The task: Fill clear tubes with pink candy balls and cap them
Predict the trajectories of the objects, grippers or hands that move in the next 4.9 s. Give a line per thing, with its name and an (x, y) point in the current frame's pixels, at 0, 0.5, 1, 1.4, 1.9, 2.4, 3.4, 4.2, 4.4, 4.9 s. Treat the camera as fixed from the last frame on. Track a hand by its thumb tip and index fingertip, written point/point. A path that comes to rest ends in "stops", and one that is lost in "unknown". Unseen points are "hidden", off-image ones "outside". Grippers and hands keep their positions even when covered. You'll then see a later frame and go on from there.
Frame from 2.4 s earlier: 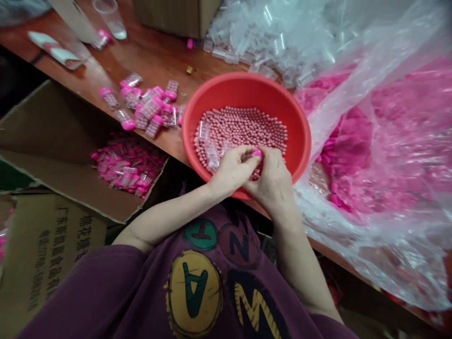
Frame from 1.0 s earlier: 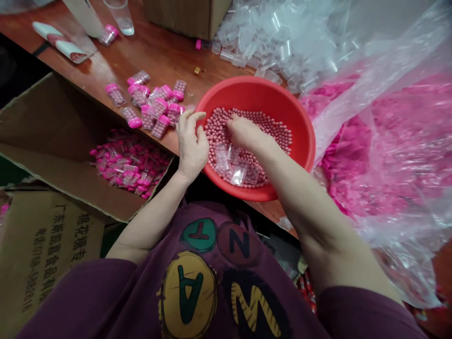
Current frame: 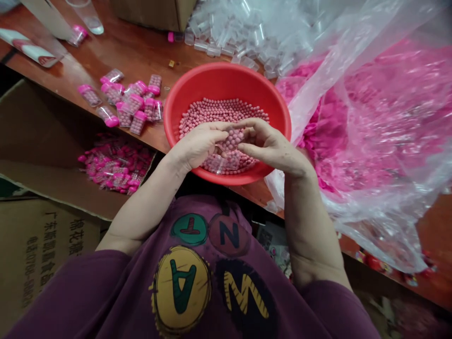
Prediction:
clear plastic tube: (232, 139) (230, 144) (225, 138) (224, 140) (243, 147) (238, 141) (230, 139) (230, 142) (229, 141) (243, 159)
pink flip-top cap: hidden hidden hidden hidden (278, 128) (244, 129) (239, 132) (238, 134) (238, 133) (255, 155)
left hand: (231, 138)/(243, 134) (227, 136)/(234, 134) (233, 128)/(232, 123) (235, 129)/(229, 122) (250, 143)/(248, 136) (244, 139)/(246, 132) (239, 138)/(241, 137) (239, 141)/(240, 142) (236, 141)/(239, 140) (255, 154)/(253, 154)
right hand: (237, 148)/(234, 130) (234, 146)/(238, 142) (314, 141)/(306, 132) (299, 148)/(301, 146) (281, 141)/(287, 131) (254, 141)/(252, 127) (244, 141)/(237, 135) (243, 144)/(238, 139) (242, 142)/(236, 138) (268, 127)/(244, 130)

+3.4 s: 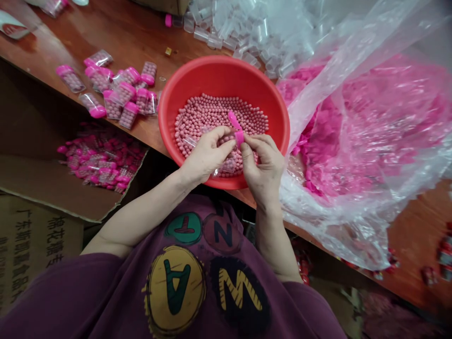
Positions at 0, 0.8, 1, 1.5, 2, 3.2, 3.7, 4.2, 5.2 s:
clear plastic tube: (229, 141) (229, 145) (228, 143) (241, 164) (234, 149) (180, 87) hidden hidden hidden
pink flip-top cap: (238, 135) (238, 137) (237, 136) (253, 160) (245, 136) (184, 72) hidden hidden hidden
clear plastic tube: hidden hidden hidden hidden hidden hidden (209, 124) (239, 100) (226, 109)
left hand: (238, 141)/(240, 140) (238, 144)/(239, 145) (234, 143)/(238, 142) (254, 159)/(252, 159) (242, 137)/(240, 142) (172, 77)/(181, 80) (200, 118)/(205, 98) (222, 142)/(223, 148) (216, 129)/(224, 108)
right hand: (243, 144)/(236, 138) (241, 147)/(237, 142) (241, 146)/(235, 140) (268, 131)/(243, 132) (212, 160)/(236, 125) (214, 146)/(220, 116) (196, 133)/(198, 118) (229, 103)/(228, 101) (212, 114)/(224, 97)

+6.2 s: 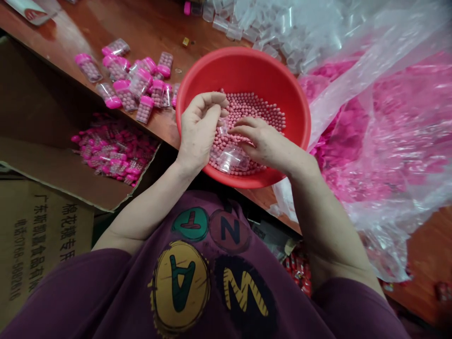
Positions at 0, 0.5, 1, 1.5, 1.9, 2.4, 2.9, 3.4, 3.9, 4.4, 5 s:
clear plastic tube: (223, 127) (224, 122) (209, 125) (244, 117) (242, 135) (241, 138) (229, 110) (227, 118) (237, 127) (266, 140) (269, 157)
left hand: (215, 103)/(223, 99) (210, 102)/(212, 96) (193, 97)/(193, 97) (235, 118)/(246, 117) (240, 126)/(250, 129) (238, 130)/(247, 133) (228, 107)/(232, 97) (239, 106)/(231, 105) (237, 122)/(243, 110) (276, 131)/(274, 123) (296, 152)/(269, 144)
right hand: (240, 143)/(221, 136) (223, 129)/(223, 122) (211, 131)/(203, 128) (230, 130)/(242, 106) (246, 146)/(247, 122) (244, 149)/(250, 139) (254, 136)/(254, 130) (263, 139)/(255, 133) (311, 153)/(318, 149) (307, 163)/(312, 156) (315, 159)/(319, 161)

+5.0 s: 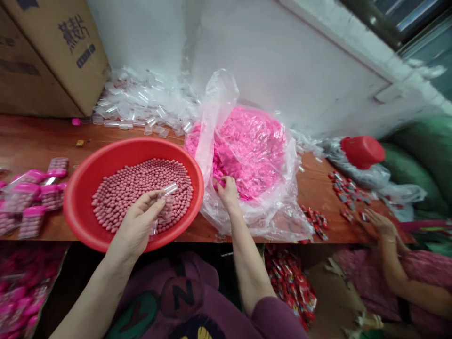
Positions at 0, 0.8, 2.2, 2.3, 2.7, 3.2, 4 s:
clear plastic tube: (162, 205) (158, 206) (153, 197) (152, 198) (163, 209) (158, 208) (159, 202)
pink flip-top cap: hidden (162, 193) (156, 190) (156, 191) (172, 200) (160, 197) (161, 189)
left hand: (171, 196)/(164, 193) (167, 198)/(163, 193) (160, 195)/(158, 192) (160, 194)/(158, 191) (173, 204)/(171, 206) (166, 196)/(165, 195) (162, 189)/(159, 200)
right hand: (218, 180)/(220, 179) (170, 200)/(162, 195) (163, 200)/(151, 193) (164, 202)/(150, 194) (170, 181)/(162, 179) (153, 217)/(156, 183) (149, 217)/(156, 178)

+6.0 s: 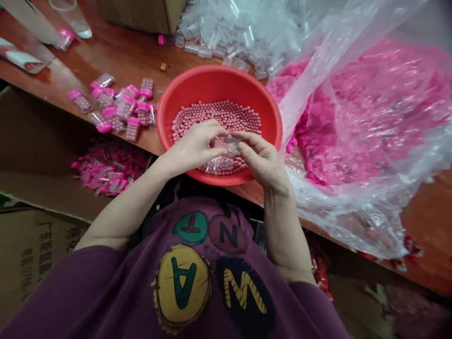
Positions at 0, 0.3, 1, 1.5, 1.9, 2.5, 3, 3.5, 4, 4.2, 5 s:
clear plastic tube: (228, 146) (233, 148) (204, 119) (245, 137) (271, 117) (234, 124) (215, 125) (215, 126) (225, 123) (226, 125) (229, 127)
pink flip-top cap: hidden hidden hidden hidden (317, 131) (253, 101) (238, 106) (230, 115) (229, 109) (229, 112) (236, 120)
left hand: (229, 149)/(231, 143) (237, 153)/(236, 145) (199, 116)/(196, 121) (237, 139)/(238, 139) (261, 125)/(264, 127) (232, 124)/(240, 122) (217, 126)/(222, 126) (220, 125)/(223, 128) (231, 125)/(231, 125) (232, 126)/(233, 127) (239, 127)/(240, 128)
right hand: (236, 141)/(229, 134) (237, 146)/(232, 136) (318, 144)/(313, 140) (287, 143)/(289, 139) (310, 130)/(310, 132) (255, 109)/(249, 108) (243, 114)/(238, 113) (234, 121)/(230, 121) (239, 118)/(233, 115) (236, 122)/(230, 120) (244, 143)/(235, 128)

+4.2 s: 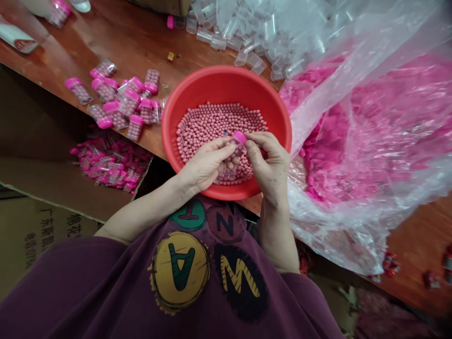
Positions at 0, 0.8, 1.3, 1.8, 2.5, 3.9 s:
clear plastic tube: (234, 149) (237, 153) (240, 158) (239, 162) hidden (137, 138)
pink flip-top cap: (239, 137) (245, 148) (246, 145) (243, 150) hidden (142, 129)
left hand: (240, 141)/(241, 143) (248, 147)/(249, 147) (255, 151)/(250, 146) (260, 157)/(249, 153) unknown
right hand: (246, 141)/(239, 136) (251, 164)/(244, 149) (227, 165)/(243, 136) (227, 165)/(238, 142) (227, 161)/(218, 153) (232, 173)/(231, 150)

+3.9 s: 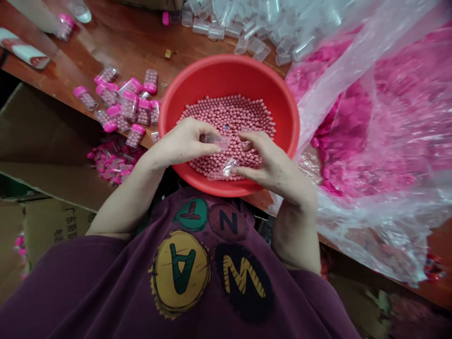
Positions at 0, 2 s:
clear plastic tube: (216, 142) (245, 141)
left hand: (225, 149)/(222, 144) (247, 143)/(253, 136)

